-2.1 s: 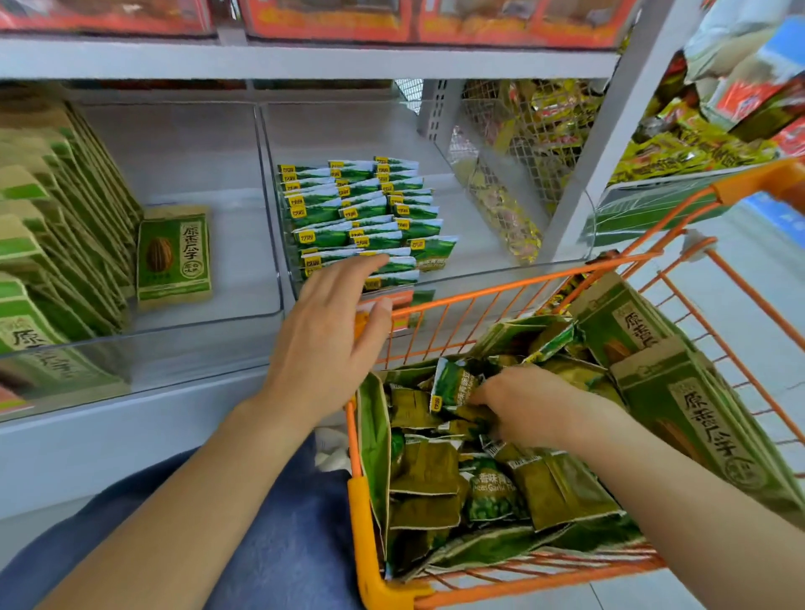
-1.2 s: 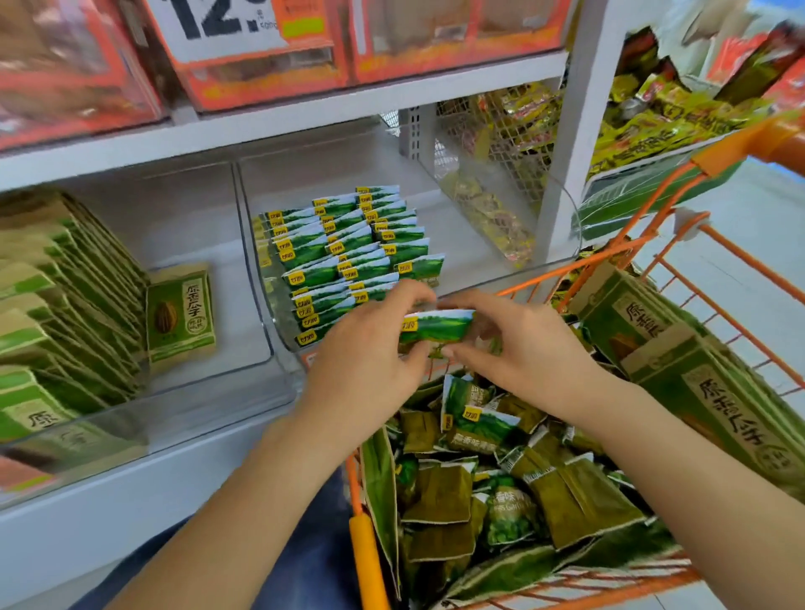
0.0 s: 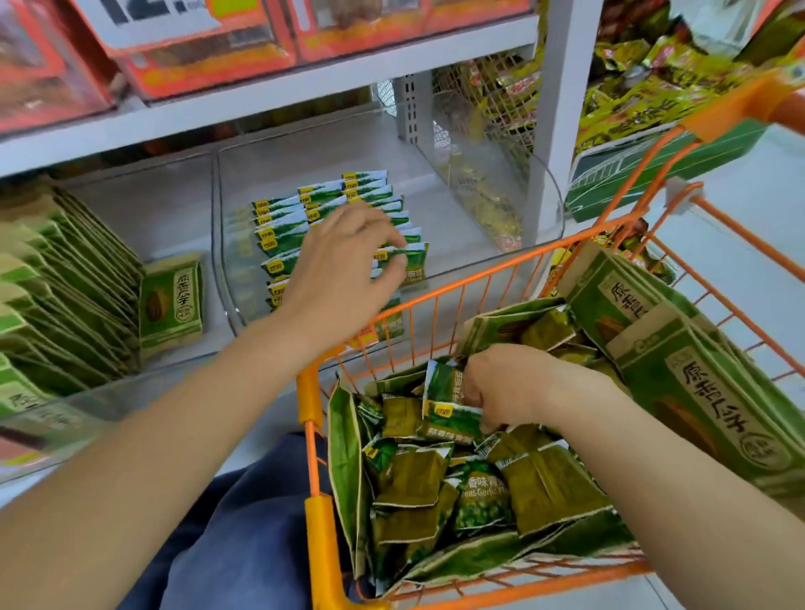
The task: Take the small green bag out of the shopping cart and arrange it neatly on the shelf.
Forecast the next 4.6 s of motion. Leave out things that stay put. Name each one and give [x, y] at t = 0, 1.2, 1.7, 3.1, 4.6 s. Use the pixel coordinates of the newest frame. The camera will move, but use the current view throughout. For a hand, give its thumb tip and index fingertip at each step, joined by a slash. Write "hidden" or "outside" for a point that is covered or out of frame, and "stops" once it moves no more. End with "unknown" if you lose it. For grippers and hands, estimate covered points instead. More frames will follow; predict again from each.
small green pea snack bag: [454, 423] [414, 249] [407, 268] hidden hidden
small green pea snack bag: [444, 384] [444, 384] [444, 392] [409, 232] hidden
left hand: [401, 253]/[402, 245] [422, 258]/[409, 236] [400, 241]/[387, 239] [413, 241]/[392, 223] [421, 279]/[429, 271]
right hand: [474, 422]/[492, 410] [457, 289]/[466, 252] [438, 361]/[424, 351] [464, 288]/[473, 256] [501, 303]/[520, 319]

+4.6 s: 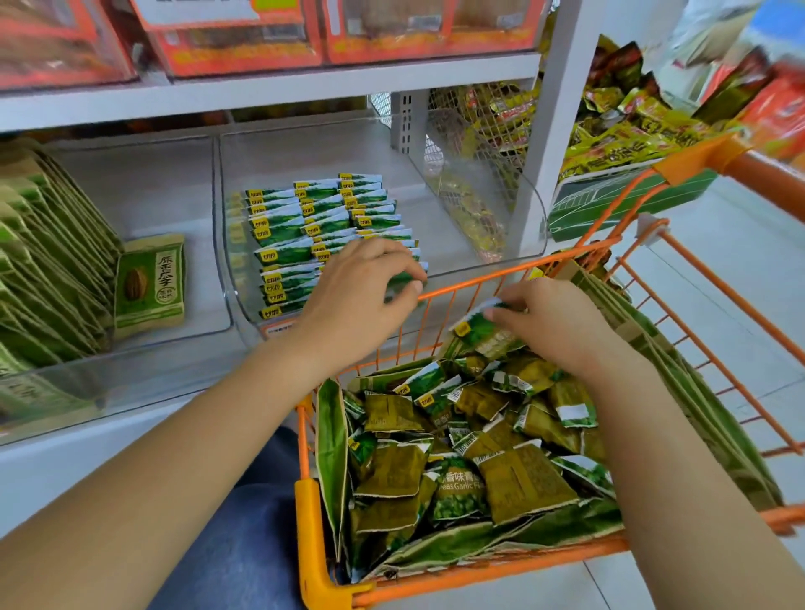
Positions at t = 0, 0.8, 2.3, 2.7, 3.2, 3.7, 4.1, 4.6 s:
small green pea snack bag: [488, 333] [418, 243] [398, 269] [398, 269] [398, 269] hidden hidden hidden
small green pea snack bag: [394, 469] [394, 469] [399, 470] [432, 400] [422, 320] [416, 274] [417, 283] [409, 288]
left hand: [418, 279]/[425, 272] [418, 256]/[401, 250] [386, 496]/[393, 458] [407, 375]/[385, 407] [427, 334]/[427, 315] [409, 279]/[384, 260] [409, 277]/[391, 267] [416, 296]/[386, 282]
right hand: [488, 308]/[503, 324] [446, 288]/[452, 255] [450, 419]/[446, 409] [423, 324]/[432, 367] [416, 337]/[416, 310] [462, 292]/[478, 258] [464, 294]/[476, 261] [466, 294]/[473, 264]

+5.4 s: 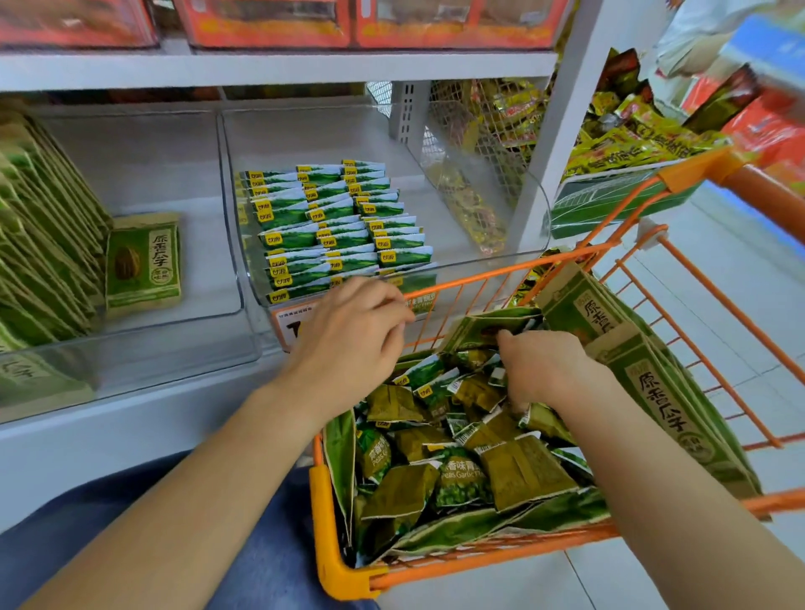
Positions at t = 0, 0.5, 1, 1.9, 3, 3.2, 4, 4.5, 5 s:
small green pea snack bag: [506, 375] [454, 327] [420, 307] [395, 189] [398, 169] stops
small green pea snack bag: hidden hidden hidden hidden hidden hidden [486, 460] [441, 331] [423, 178]
left hand: [398, 323]/[409, 318] [465, 324]/[458, 288] [425, 300]/[394, 240] [378, 226]/[350, 212] [380, 232]/[360, 223] [388, 236]/[388, 227] [436, 379]/[446, 389] [435, 326]/[433, 317] [271, 205]/[258, 178]
right hand: [518, 386]/[505, 333] [445, 297]/[422, 318] [433, 321]/[437, 270] [388, 181]/[397, 187] [416, 156]/[412, 166] [420, 188]/[413, 198] [496, 430]/[509, 446] [441, 346]/[427, 329] [431, 190]/[437, 175]

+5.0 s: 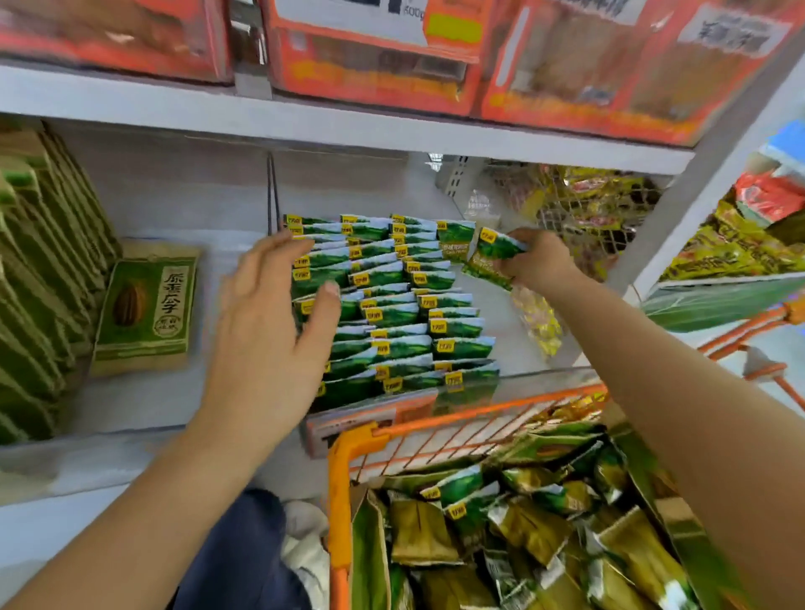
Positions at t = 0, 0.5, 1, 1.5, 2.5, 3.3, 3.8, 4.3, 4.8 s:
small green pea snack bag: [494, 257] [459, 242] stops
small green pea snack bag: hidden hidden hidden [622, 607] [507, 609] [492, 482] [542, 273] [464, 253] [464, 250]
left hand: [327, 283]/[312, 241] [329, 280]/[329, 255] [328, 278]/[328, 256] [482, 531]/[480, 488] [509, 597]/[511, 570] [445, 475]/[448, 468] [448, 394]/[430, 327] [431, 392]/[401, 384] [434, 390]/[401, 386]
right hand: [493, 264]/[499, 247] [448, 257]/[460, 253] [447, 259]/[470, 245] outside/[633, 608] [507, 528]/[495, 522] [521, 481]/[505, 468] [531, 276]/[541, 270] [456, 262]/[464, 265] [456, 271]/[471, 259]

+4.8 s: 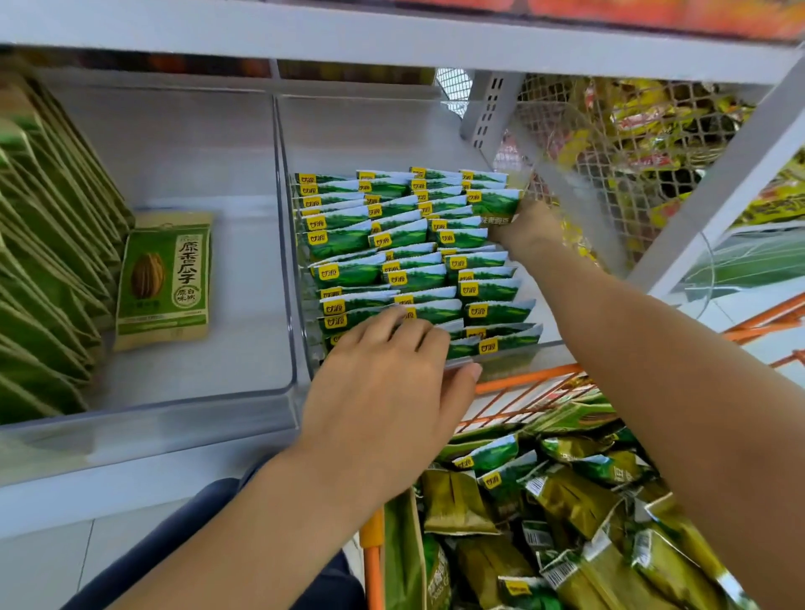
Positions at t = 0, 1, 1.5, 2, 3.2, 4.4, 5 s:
small green pea snack bag: hidden hidden outside outside [499, 217] stops
small green pea snack bag: hidden hidden hidden hidden hidden [601, 473] [557, 512]
left hand: [467, 359]/[430, 355] [466, 363]/[431, 359] [539, 518]/[537, 493] [544, 589]/[483, 609] [474, 355]/[445, 353] [473, 405]/[479, 378] [546, 490]/[548, 401]
right hand: [486, 229]/[502, 215] [482, 222]/[497, 203] [544, 523]/[545, 532] [506, 503]/[508, 539] [490, 224]/[506, 213] [590, 463]/[584, 431] [569, 448]/[560, 454]

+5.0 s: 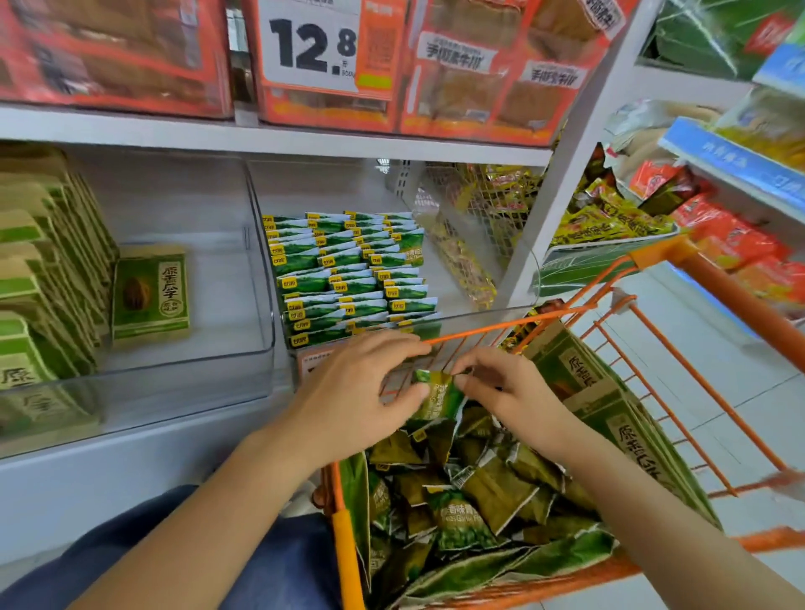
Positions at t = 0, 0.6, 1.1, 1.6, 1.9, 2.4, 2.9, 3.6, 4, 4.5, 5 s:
small green pea snack bag: [438, 396] [416, 336] [433, 241] [412, 246] [417, 249] stops
small green pea snack bag: hidden hidden [536, 430] [536, 430] [536, 430] [536, 430] [541, 441] [434, 385] [448, 293] [426, 258] [420, 256]
left hand: [430, 383]/[435, 344] [413, 327]/[406, 340] [378, 333]/[366, 312] [379, 330]/[371, 314] [379, 334]/[372, 316] [379, 333]/[371, 312] [394, 361]/[401, 308] [433, 370]/[427, 366] [380, 325]/[370, 310] [383, 336]/[368, 333] [384, 334]/[368, 337]
right hand: [454, 378]/[447, 379] [405, 358]/[401, 349] [437, 251]/[445, 242] [417, 259]/[415, 265] [419, 262]/[421, 264] [443, 224]/[478, 194] [535, 475]/[522, 405] [442, 389]/[438, 365] [444, 296]/[447, 283] [434, 268]/[438, 259] [415, 264]/[431, 255]

